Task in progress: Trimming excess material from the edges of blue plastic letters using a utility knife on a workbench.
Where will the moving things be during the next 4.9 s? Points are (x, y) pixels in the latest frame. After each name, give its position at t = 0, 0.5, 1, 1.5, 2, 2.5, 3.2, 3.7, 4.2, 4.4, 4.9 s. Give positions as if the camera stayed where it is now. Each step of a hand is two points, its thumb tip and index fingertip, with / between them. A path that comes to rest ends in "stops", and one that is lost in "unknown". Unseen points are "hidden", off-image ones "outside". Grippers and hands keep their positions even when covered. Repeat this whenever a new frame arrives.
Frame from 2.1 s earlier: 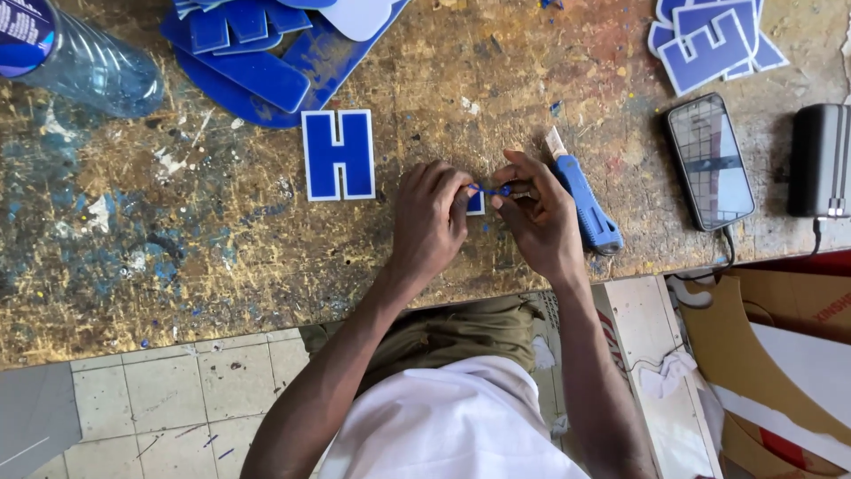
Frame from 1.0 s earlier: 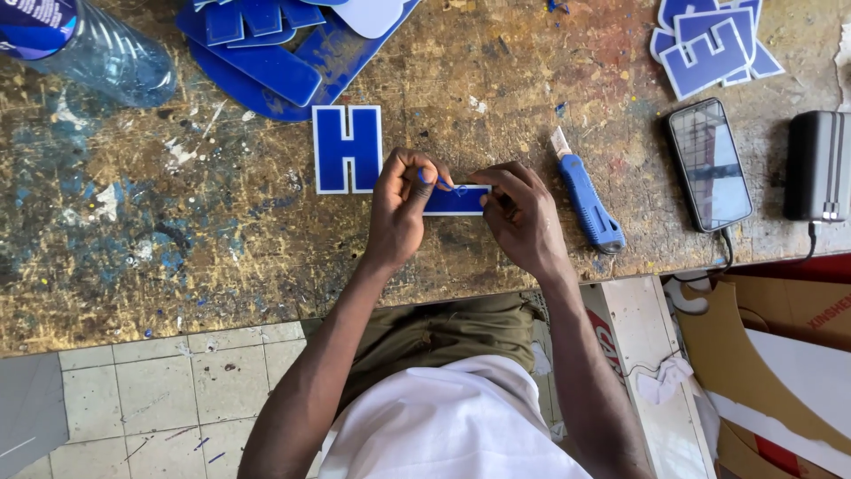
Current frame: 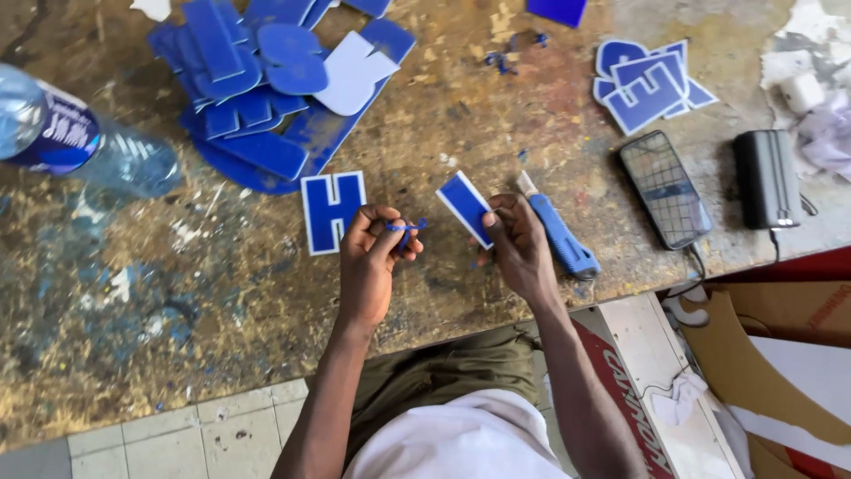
blue letter I with white border: (469, 209) (451, 229) (444, 246) (449, 235) (445, 233) (444, 233) (443, 235) (442, 238) (434, 253) (441, 252) (453, 261)
blue utility knife: (558, 230) (558, 230) (548, 223) (531, 236) (536, 243) (533, 243) (527, 233) (535, 217) (453, 181) (452, 176) (480, 180)
thin blue vinyl strip: (404, 230) (420, 219) (425, 171) (387, 163) stops
left hand: (399, 222)/(396, 218) (443, 204)/(453, 210) (433, 187)/(428, 161) (469, 252)/(455, 220) (458, 247)/(464, 234) (452, 249)/(467, 239) (451, 247)/(467, 229) (452, 245)/(450, 198) (429, 252)/(420, 228) (437, 270)/(419, 239) (449, 265)/(449, 248)
right hand: (487, 216)/(485, 206) (458, 256)/(455, 234) (541, 228)/(539, 200) (517, 251)/(491, 232) (518, 255)/(491, 245) (518, 256)/(492, 242) (512, 240)/(483, 230) (522, 225)/(499, 210) (427, 187)/(405, 181) (421, 186)/(410, 180) (483, 254)/(471, 240)

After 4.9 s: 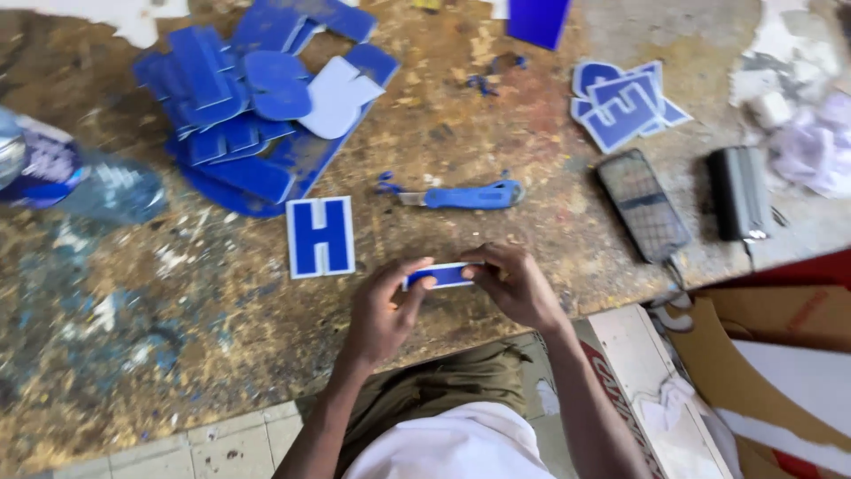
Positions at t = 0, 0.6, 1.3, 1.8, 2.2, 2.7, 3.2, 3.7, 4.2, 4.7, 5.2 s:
blue letter I with white border: (440, 275) (632, 109) (632, 109) (632, 109) (632, 109) (632, 109) (632, 109) (632, 109) (632, 109) (654, 115) (715, 98)
blue letter H with white border: (320, 237) (320, 237) (320, 237) (320, 237) (320, 237) (320, 237) (320, 230) (408, 195) (579, 136) (606, 105) (647, 79)
blue utility knife: (463, 197) (463, 197) (437, 208) (467, 208) (489, 203) (496, 201) stops
thin blue vinyl strip: (388, 185) (388, 185) (388, 185) (374, 197) (381, 181) (394, 239) (407, 230) (566, 135) (650, 37) hidden hidden
left hand: (434, 282)/(433, 266) (449, 249)/(452, 239) (333, 238)/(323, 198) (372, 212)/(373, 186) (383, 197)/(391, 192) (399, 242)/(391, 223) (368, 250)/(323, 219) (428, 224)/(414, 179) (578, 169)/(590, 121) (607, 135)/(615, 85) (633, 110)/(654, 56)
right hand: (467, 270)/(455, 257) (565, 199)/(586, 174) (412, 221)/(406, 201) (442, 218)/(435, 196) (459, 211)/(459, 190) (408, 249)/(396, 226) (413, 224)/(404, 216) (580, 144)/(573, 113) (657, 76)/(688, 3) (624, 116)/(684, 68) (738, 88)/(769, 70)

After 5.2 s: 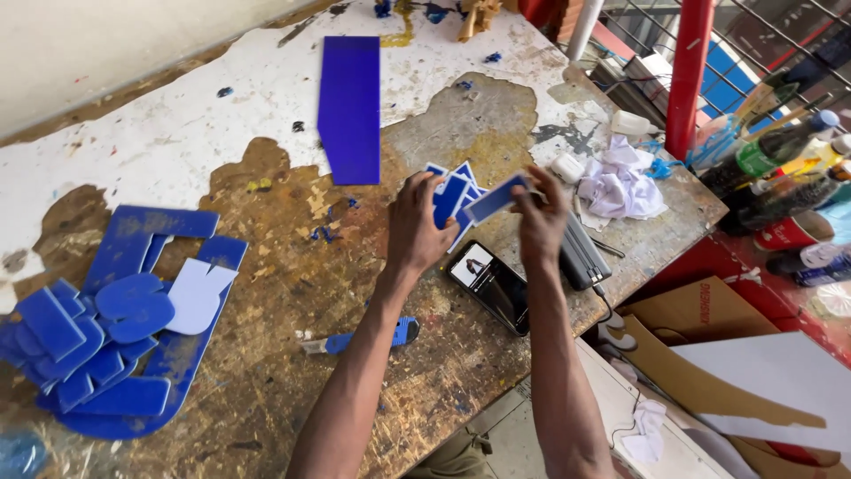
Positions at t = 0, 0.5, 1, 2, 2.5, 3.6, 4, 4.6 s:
blue letter I with white border: (499, 198) (440, 278) (402, 279) (412, 279) (437, 282) (183, 467) outside outside
blue letter H with white border: (445, 197) (445, 206) (443, 203) (480, 219) stops
blue utility knife: (359, 339) (359, 339) (359, 339) (359, 339) (359, 339) (284, 454) outside outside
tan backing paper: hidden hidden hidden hidden (439, 282) (196, 454) outside outside
left hand: (448, 221)/(442, 179) (387, 218)/(400, 193) (415, 193)/(420, 192) (395, 195)/(412, 196) (348, 213)/(352, 209) (132, 471)/(152, 415) outside outside/(67, 470)
right hand: (514, 183)/(530, 163) (464, 257)/(465, 243) (415, 256)/(412, 242) (417, 249)/(457, 211) (436, 254)/(420, 222) (275, 470)/(242, 464) outside outside

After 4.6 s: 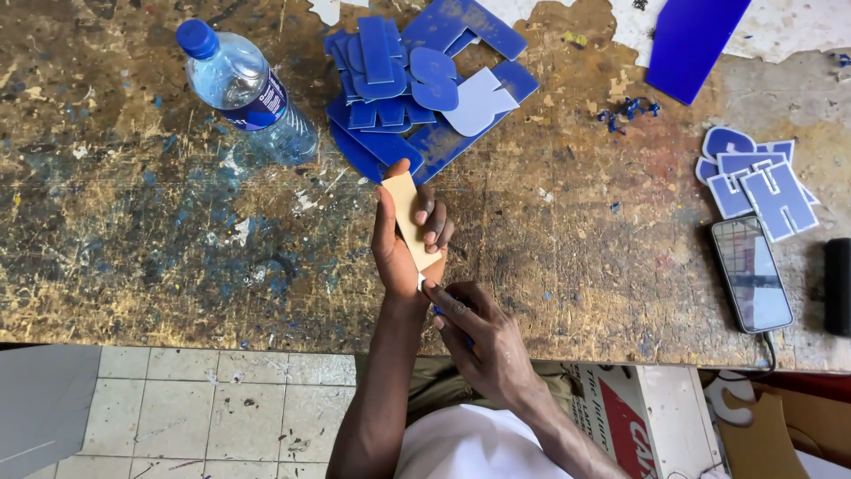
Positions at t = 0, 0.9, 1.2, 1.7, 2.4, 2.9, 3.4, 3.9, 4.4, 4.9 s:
blue letter I with white border: (412, 222) (400, 223) (398, 222) (416, 235) (446, 252) (454, 227) (524, 229) (529, 248) (477, 284) (511, 219)
blue utility knife: (444, 314) (442, 302) (434, 302) (459, 294) (500, 275) (655, 256) (655, 147) (614, 204) (610, 257) (610, 257)
tan backing paper: (412, 222) (400, 223) (398, 223) (413, 224) (448, 234) (624, 210) (610, 127) (589, 122) stops
left hand: (383, 193)/(412, 163) (361, 198)/(397, 177) (360, 202)/(389, 177) (376, 208)/(417, 181) (418, 219)/(456, 200) (444, 201)/(468, 188) (546, 226)/(536, 199) (549, 253)/(540, 217) (485, 269)/(478, 242) (471, 240)/(457, 209)
right hand: (442, 324)/(428, 287) (436, 318)/(417, 283) (432, 310)/(419, 275) (463, 301)/(443, 255) (477, 264)/(498, 227) (636, 229)/(670, 215) (637, 127)/(658, 100) (597, 206)/(626, 168) (523, 257)/(522, 238) (511, 241)/(525, 213)

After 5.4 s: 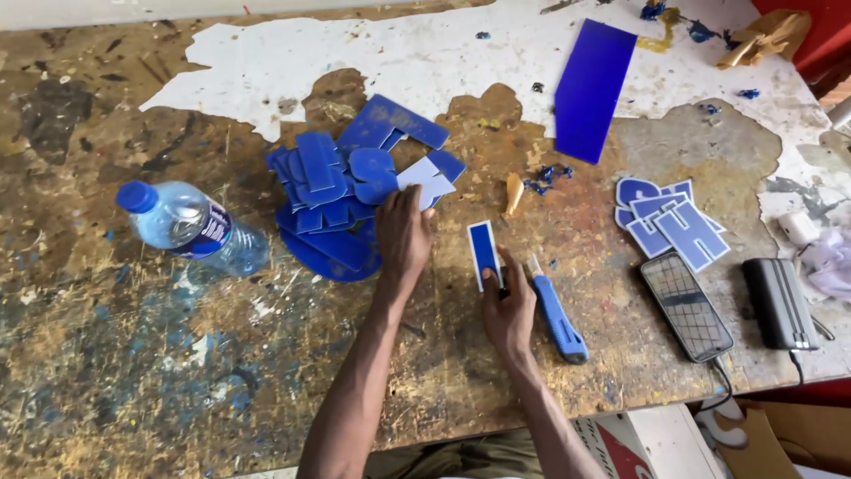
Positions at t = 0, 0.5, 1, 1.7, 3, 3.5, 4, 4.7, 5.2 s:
blue letter I with white border: (485, 255) (499, 250) (499, 284) (490, 291) (451, 324) stops
blue utility knife: (557, 314) (557, 314) (557, 314) (557, 314) (557, 314) (553, 303) (549, 338) (538, 347) (512, 349)
blue letter U with white back: (422, 185) (435, 217) (446, 328) stops
left hand: (432, 212)/(421, 188) (413, 197)/(421, 189) (449, 283)/(443, 271) (468, 366)/(456, 323) (452, 365)/(434, 318) (468, 354)/(452, 312) (470, 352)/(463, 313) (467, 358)/(459, 311) (467, 361)/(462, 313)
right hand: (490, 271)/(499, 247) (503, 273)/(513, 250) (503, 308)/(516, 279) (502, 319)/(507, 291) (465, 344)/(469, 334) (540, 315)/(556, 281) (566, 318)/(544, 313) (529, 332)/(524, 308) (486, 335)/(494, 315)

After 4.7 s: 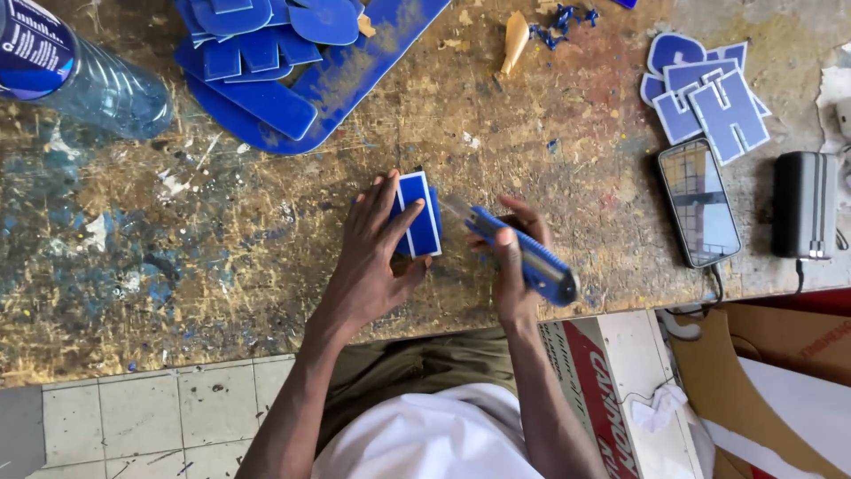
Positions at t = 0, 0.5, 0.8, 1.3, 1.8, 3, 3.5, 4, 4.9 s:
blue utility knife: (516, 250) (484, 251) (483, 251) (483, 249) (484, 250) (481, 248) (485, 221) (481, 208) (478, 218)
right hand: (507, 232)/(505, 203) (455, 233)/(466, 209) (456, 232)/(465, 209) (456, 229)/(466, 205) (457, 229)/(468, 206) (455, 231)/(456, 207) (450, 200)/(448, 189) (448, 193)/(440, 188) (444, 197)/(435, 189)

